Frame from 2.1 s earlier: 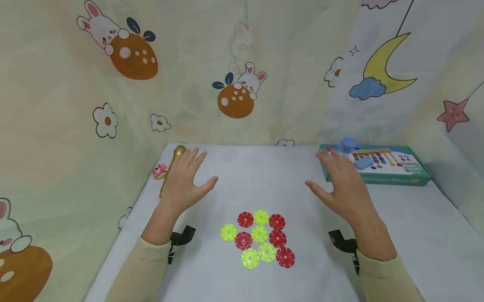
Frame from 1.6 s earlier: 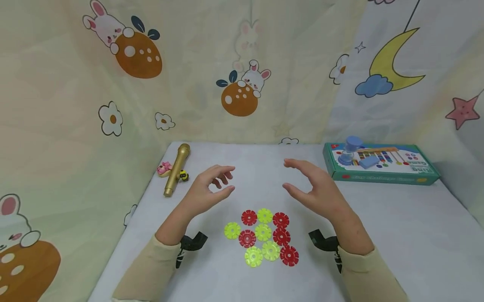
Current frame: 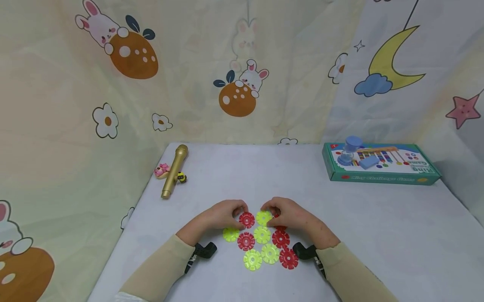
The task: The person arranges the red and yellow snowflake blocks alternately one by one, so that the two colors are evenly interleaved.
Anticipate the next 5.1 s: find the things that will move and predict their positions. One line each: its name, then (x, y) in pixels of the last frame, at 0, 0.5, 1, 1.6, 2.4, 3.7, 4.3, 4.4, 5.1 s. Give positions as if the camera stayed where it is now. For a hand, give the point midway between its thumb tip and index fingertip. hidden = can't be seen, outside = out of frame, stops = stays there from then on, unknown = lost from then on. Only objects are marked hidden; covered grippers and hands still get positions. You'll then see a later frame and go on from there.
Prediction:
red snowflake block: (247, 220) (250, 221) (250, 221) (250, 220) (242, 202) (201, 198) stops
yellow snowflake block: (263, 218) (263, 218) (263, 218) (263, 218) (263, 218) (264, 218) (263, 217) (263, 215) (233, 188)
left hand: (248, 223) (251, 224) (253, 224) (253, 225) (244, 207) (201, 201) stops
right hand: (266, 220) (266, 219) (266, 219) (266, 219) (265, 219) (266, 219) (267, 217) (268, 213) (234, 188)

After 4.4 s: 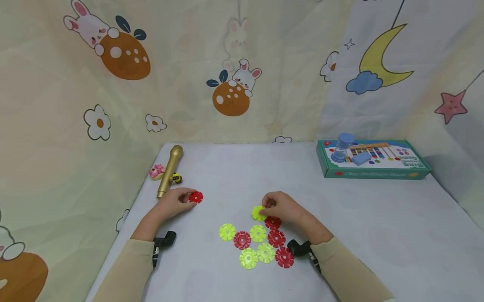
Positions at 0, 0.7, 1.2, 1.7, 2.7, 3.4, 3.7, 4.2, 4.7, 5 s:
yellow snowflake block: (259, 213) (228, 187) (210, 196) stops
red snowflake block: (273, 221) (273, 221) (273, 221) (273, 221) (273, 221) (260, 223) (260, 223) (230, 195) (212, 199) (215, 200)
left hand: (197, 199) (197, 199) (196, 199) (198, 198) (210, 198) stops
right hand: (263, 211) (229, 187) (212, 196) (214, 199) (230, 199) (272, 221) (274, 223) (248, 191) (226, 195) (227, 199)

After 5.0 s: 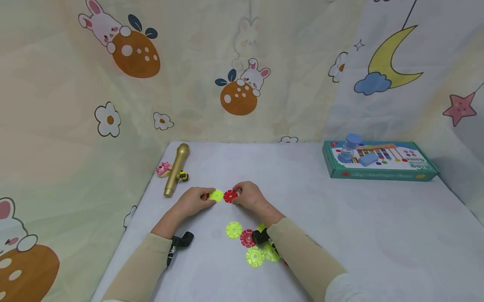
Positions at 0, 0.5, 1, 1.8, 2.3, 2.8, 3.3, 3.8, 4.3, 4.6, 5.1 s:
yellow snowflake block: (234, 230) (234, 230) (234, 230) (233, 232) (235, 217) (244, 189) (244, 196) stops
left hand: (217, 197) (232, 197) (232, 197) (232, 197) (232, 197) (232, 197) (232, 197) (246, 197) stops
right hand: (234, 197) (234, 197) (234, 218) (233, 235) (235, 221) (246, 191) (249, 198) (250, 199) (257, 205) (277, 226) (284, 241)

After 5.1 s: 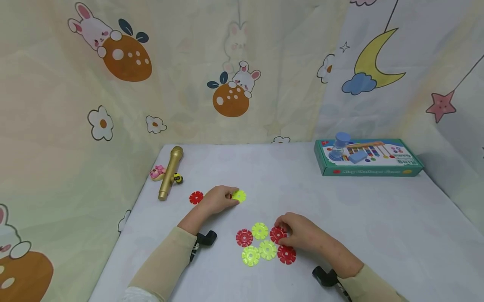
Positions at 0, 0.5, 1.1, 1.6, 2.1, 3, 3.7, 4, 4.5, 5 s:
red snowflake block: (278, 235) (280, 230) (265, 192) (254, 194) (253, 195) (254, 195) (253, 196) (253, 196) (254, 196) hidden
yellow snowflake block: (259, 231) (259, 231) (259, 231) (259, 231) (259, 231) (260, 232) (264, 208) (271, 192) (268, 195) (268, 196)
left hand: (241, 197) (241, 197) (241, 197) (240, 197) (247, 195) (255, 197) (255, 197) (256, 198) (256, 197) (270, 197)
right hand: (278, 239) (275, 233) (266, 192) (255, 194) (258, 197) (261, 235) (266, 208) (272, 193) (274, 198) (274, 199)

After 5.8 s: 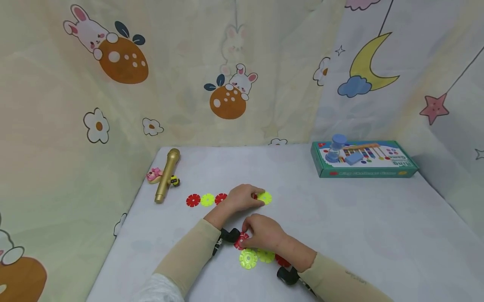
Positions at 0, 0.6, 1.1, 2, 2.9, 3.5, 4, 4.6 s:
red snowflake block: (242, 242) (244, 244) (269, 204) (279, 197) stops
yellow snowflake block: (248, 258) (248, 258) (248, 258) (248, 258) (248, 258) (252, 265) (250, 251) (296, 196)
left hand: (267, 198) (266, 198) (266, 199) (275, 196) (281, 198) stops
right hand: (244, 240) (249, 246) (271, 204) (285, 198) (262, 241) (252, 267) (246, 250) (295, 196)

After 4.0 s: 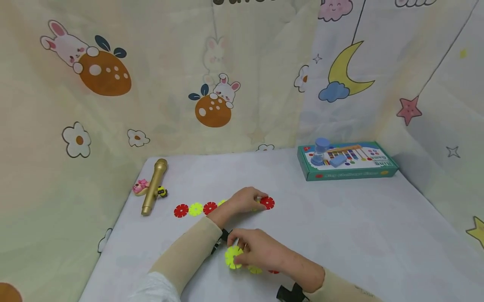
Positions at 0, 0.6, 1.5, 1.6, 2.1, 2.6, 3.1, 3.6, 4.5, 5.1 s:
yellow snowflake block: (234, 258) (282, 200) (282, 201) (283, 202) (281, 202) (282, 202) (282, 202) (282, 202) (282, 202) (283, 206)
red snowflake block: (274, 271) (274, 271) (274, 271) (274, 271) (274, 271) (274, 271) (274, 263) (279, 234) (295, 201) (295, 200)
left hand: (269, 203) (269, 204) (270, 203) (269, 203) (280, 203) (284, 203) (285, 203) (285, 203) (286, 203) (300, 201)
right hand: (233, 257) (282, 200) (286, 204) (288, 204) (287, 204) (286, 213) (276, 266) (282, 231) (302, 202) (302, 201)

